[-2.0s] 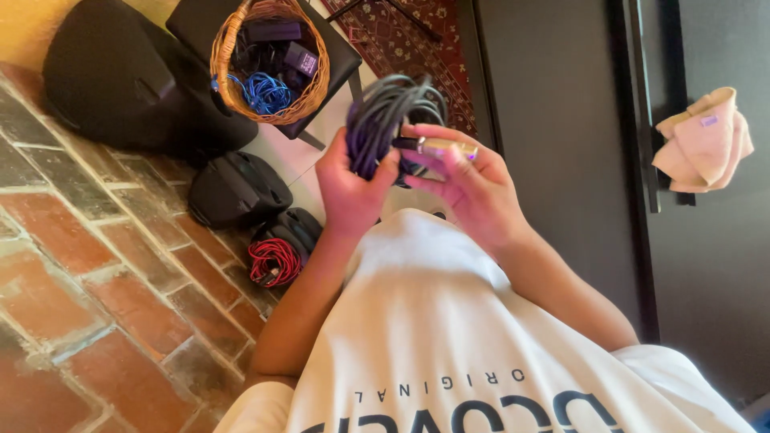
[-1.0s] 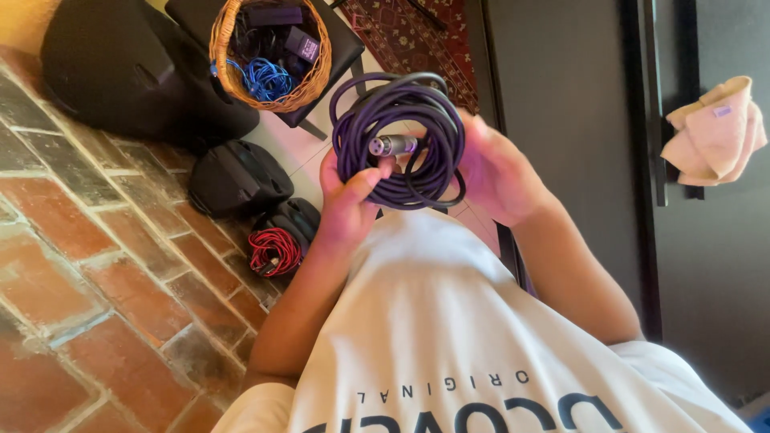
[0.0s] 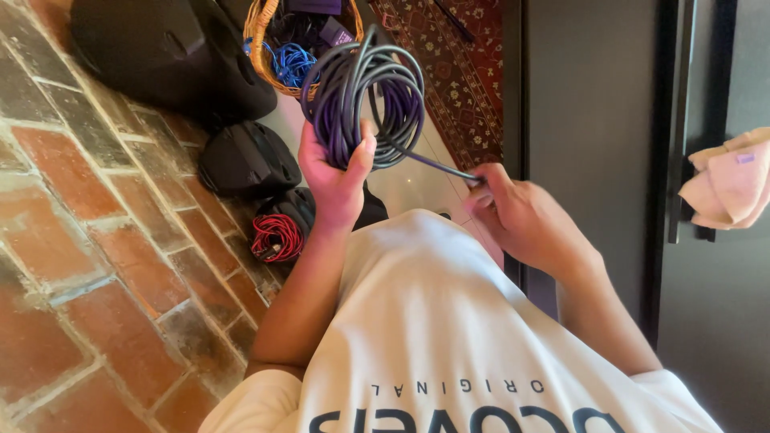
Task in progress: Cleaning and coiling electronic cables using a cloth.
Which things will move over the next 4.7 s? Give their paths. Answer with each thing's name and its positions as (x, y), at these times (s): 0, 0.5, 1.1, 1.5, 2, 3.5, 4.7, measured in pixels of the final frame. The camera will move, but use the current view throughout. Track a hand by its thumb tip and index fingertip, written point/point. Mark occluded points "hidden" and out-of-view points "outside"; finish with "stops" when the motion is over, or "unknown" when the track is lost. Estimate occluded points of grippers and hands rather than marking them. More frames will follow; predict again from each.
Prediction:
black microphone cable: (361, 96) (405, 118) (409, 122) (410, 121) (417, 133) (482, 126) (400, 149)
left hand: (369, 140)/(349, 115) (407, 159)/(391, 127) (415, 162)/(400, 119) (411, 161)/(397, 125) (420, 171)/(408, 129) (382, 148)/(382, 133) (352, 125)/(352, 116)
right hand: (461, 216)/(470, 188) (463, 162)/(460, 174) (437, 155)/(456, 128) (432, 194)/(425, 146) (480, 152)/(519, 131) (590, 128)/(555, 157) (479, 146)/(484, 121)

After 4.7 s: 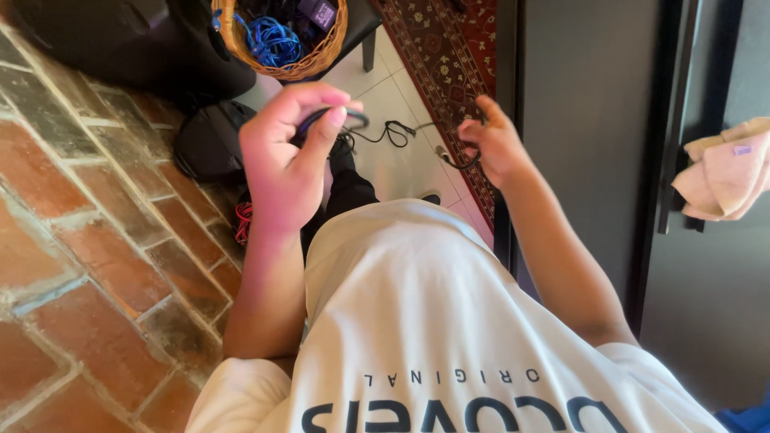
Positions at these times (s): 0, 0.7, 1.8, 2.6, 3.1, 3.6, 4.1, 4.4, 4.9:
black microphone cable: (392, 130) (393, 127) (442, 109) (403, 102) (397, 103) (456, 113) (493, 118) (510, 125) (474, 118)
left hand: (340, 109)/(341, 98) (250, 146)/(228, 158) (438, 163)/(436, 105) (373, 30)/(387, 96) outside/(264, 37) (243, 22)/(249, 33) (327, 130)/(298, 102) (356, 121)/(338, 100) (411, 37)/(421, 38)
right hand: (474, 125)/(480, 97) (428, 127)/(425, 134) (617, 59)/(618, 46) (405, 139)/(417, 73) (412, 120)/(412, 103) (468, 95)/(456, 99) (531, 91)/(510, 93) (558, 97)/(528, 111) (501, 109)/(477, 126)

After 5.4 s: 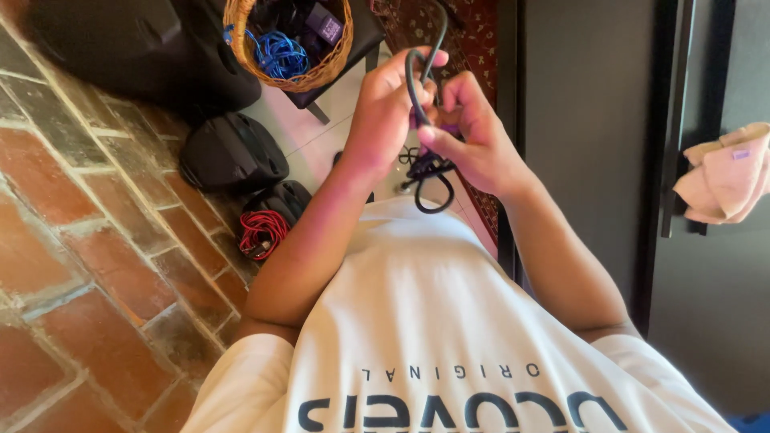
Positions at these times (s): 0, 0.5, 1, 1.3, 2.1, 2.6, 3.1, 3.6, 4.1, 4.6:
black microphone cable: (427, 150) (415, 134) (385, 130) (393, 141) (413, 121) (387, 146) (372, 152) (378, 158) (383, 120) (382, 84)
left hand: (425, 89)/(443, 63) (407, 96)/(391, 108) (348, 120)/(331, 112) (385, 104)/(360, 113) (423, 117)/(399, 130) (337, 100)/(340, 105) (281, 104)/(313, 97) (350, 154)/(374, 44) (281, 91)/(241, 2) (167, 71)/(189, 59)
right hand: (426, 130)/(448, 113) (464, 76)/(458, 64) (423, 133)/(421, 126) (405, 144)/(408, 136) (435, 135)/(435, 92) (421, 154)/(402, 114) (394, 168)/(382, 118) (402, 175)/(373, 137) (417, 125)/(419, 132) (500, 86)/(485, 95)

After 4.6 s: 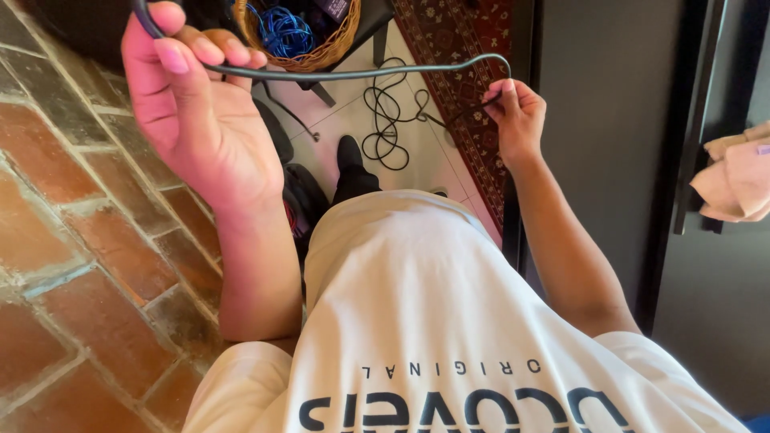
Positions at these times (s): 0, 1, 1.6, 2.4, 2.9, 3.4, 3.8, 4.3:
black microphone cable: (387, 75) (392, 140) (398, 95) (390, 102) (382, 117) (371, 115) (407, 111) (430, 125)
left hand: (166, 53)/(189, 42) (225, 75)/(255, 105) (233, 61)/(257, 83) (165, 87)/(144, 80) (9, 112)/(16, 103) (380, 127)/(375, 105) (383, 92)/(408, 63) (423, 73)/(446, 84)
right hand: (509, 80)/(493, 88) (490, 118)/(492, 107) (515, 78)/(517, 74) (541, 54)/(554, 65) (509, 108)/(521, 81) (420, 174)/(397, 111) (418, 142)/(449, 156) (439, 175)/(463, 184)

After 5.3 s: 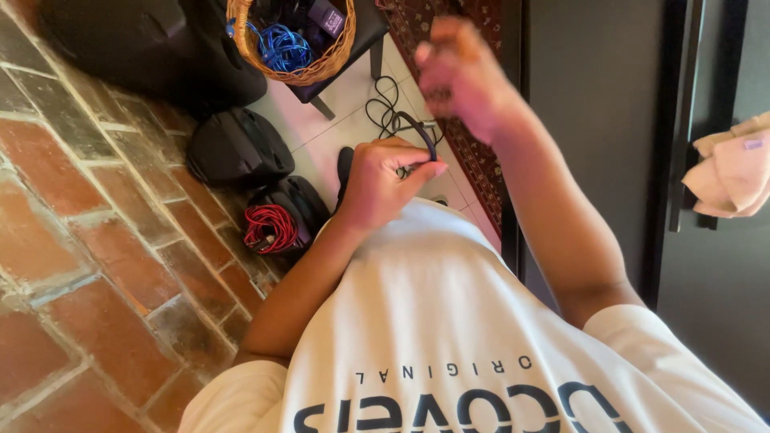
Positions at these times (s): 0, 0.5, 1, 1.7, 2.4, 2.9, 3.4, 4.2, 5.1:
black microphone cable: (407, 120) (377, 125) (484, 177) (371, 144) (430, 116) (466, 146) (517, 152) (670, 213) (708, 205)
left hand: (442, 168)/(435, 159) (439, 194)/(435, 200) (458, 280)/(427, 275) (428, 194)/(444, 178) (421, 128)/(442, 114) (437, 162)/(436, 130) (524, 191)/(499, 201) (701, 221)/(667, 226) (721, 195)/(694, 202)
right hand: (431, 55)/(432, 34) (446, 92)/(435, 79) (477, 52)/(466, 48) (492, 26)/(447, 34) (462, 141)/(449, 148) (510, 155)/(499, 149) (531, 176)/(523, 174) (670, 222)/(646, 218) (716, 185)/(720, 187)

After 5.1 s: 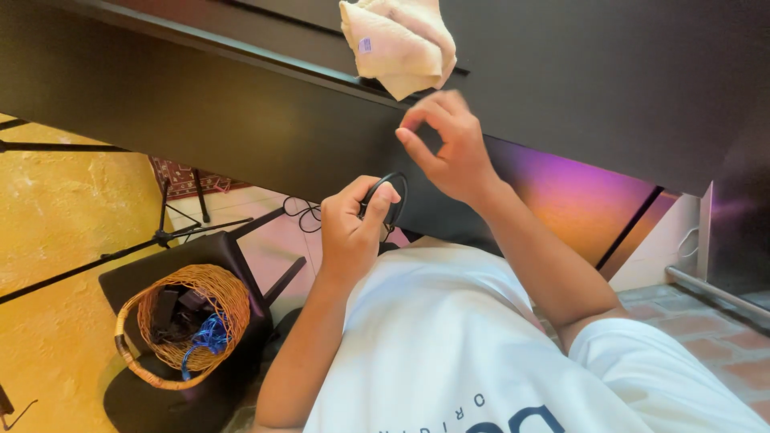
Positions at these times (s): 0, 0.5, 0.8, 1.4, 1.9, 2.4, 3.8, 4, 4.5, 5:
black microphone cable: (397, 192) (370, 185) (363, 180) (281, 280) (240, 313) (192, 377) (187, 394) (193, 388) (254, 357) (263, 351)
cream cleaning cloth: (399, 43) (377, 39) (374, 98) (332, 289) (242, 297) (197, 328) (178, 358) (196, 352) (219, 267) (242, 240)
left hand: (387, 185)/(391, 200) (388, 187)/(385, 197) (360, 187)/(375, 192) (271, 306)/(297, 264) (248, 358)/(220, 340) (232, 365)/(210, 368) (235, 375)/(231, 345) (222, 373)/(246, 358) (254, 386)/(266, 395) (267, 389)/(276, 398)
right hand: (400, 136)/(408, 127) (389, 83)/(371, 48) (394, 114)/(385, 83) (350, 282)/(318, 263) (254, 272)/(224, 286) (194, 311)/(179, 318) (172, 350)/(176, 345) (185, 338)/(186, 335) (208, 247)/(197, 260) (226, 213)/(211, 231)

